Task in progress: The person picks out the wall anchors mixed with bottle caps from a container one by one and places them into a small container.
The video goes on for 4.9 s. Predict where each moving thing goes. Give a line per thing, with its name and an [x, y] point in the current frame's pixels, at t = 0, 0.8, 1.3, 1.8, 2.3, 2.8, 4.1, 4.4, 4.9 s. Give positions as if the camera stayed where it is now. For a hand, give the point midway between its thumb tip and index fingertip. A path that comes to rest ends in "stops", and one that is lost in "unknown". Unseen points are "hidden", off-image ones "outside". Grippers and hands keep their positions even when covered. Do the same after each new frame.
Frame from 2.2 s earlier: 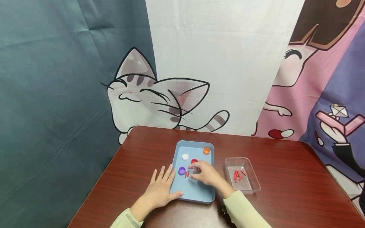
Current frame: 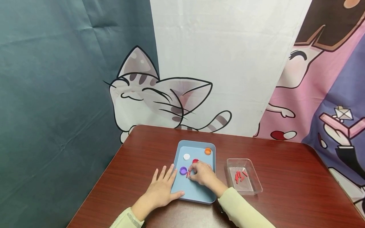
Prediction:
red plastic wall anchor: [189, 174] [193, 172] [199, 169] [206, 167] [214, 166] [222, 167] [244, 172] [247, 173] [249, 174]
right hand: [189, 177] [193, 174] [198, 173] [205, 170] [213, 169] [222, 170] [245, 175] [248, 176] [251, 177]

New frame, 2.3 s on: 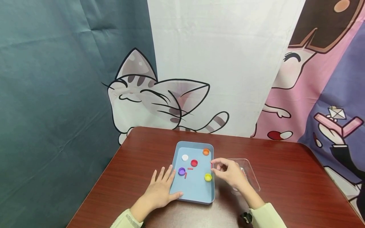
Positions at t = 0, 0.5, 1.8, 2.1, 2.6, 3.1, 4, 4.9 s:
red plastic wall anchor: [212, 166] [220, 167] [241, 171] [244, 172] [247, 173] [246, 183] stops
right hand: [212, 169] [220, 169] [243, 175] [246, 175] [249, 176] [250, 175] [232, 172] [213, 173]

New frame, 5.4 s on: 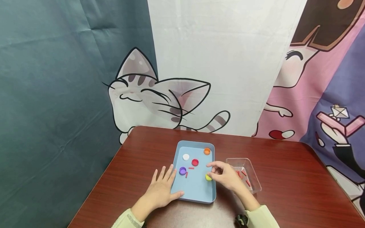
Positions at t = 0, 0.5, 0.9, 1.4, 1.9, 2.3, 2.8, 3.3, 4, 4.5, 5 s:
right hand: [207, 173] [202, 173] [198, 174] [192, 174] [188, 176] stops

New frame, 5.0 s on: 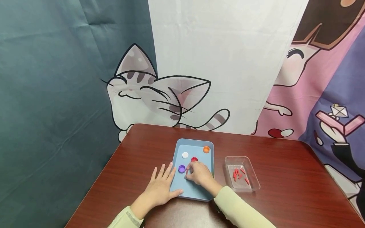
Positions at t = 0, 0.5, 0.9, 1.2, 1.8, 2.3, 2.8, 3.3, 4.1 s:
red plastic wall anchor: [186, 173] [188, 173] [190, 172] [192, 171] [201, 168] [211, 165] [217, 163] [223, 162] [235, 161]
right hand: [186, 176] [188, 177] [191, 175] [192, 174] [201, 171] [210, 168] [216, 165] [223, 165] [235, 164]

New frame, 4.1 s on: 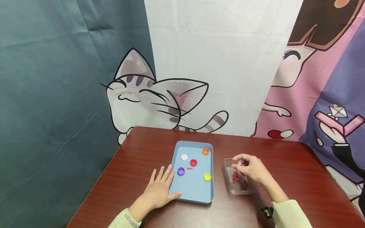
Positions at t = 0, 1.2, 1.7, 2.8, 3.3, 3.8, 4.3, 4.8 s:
right hand: [233, 166] [226, 163] [217, 163] [199, 167] [193, 169] [190, 172] stops

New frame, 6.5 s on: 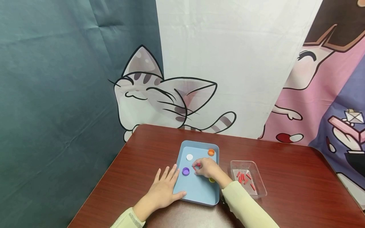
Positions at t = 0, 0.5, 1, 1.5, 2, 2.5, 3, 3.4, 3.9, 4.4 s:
red plastic wall anchor: [194, 169] [195, 169] [195, 169] [195, 170] [195, 170] [195, 170] [195, 170] [195, 170] [196, 168] [202, 167]
right hand: [193, 172] [195, 172] [194, 172] [198, 175] [196, 172] [195, 173] [194, 173] [195, 173] [196, 171] [201, 170]

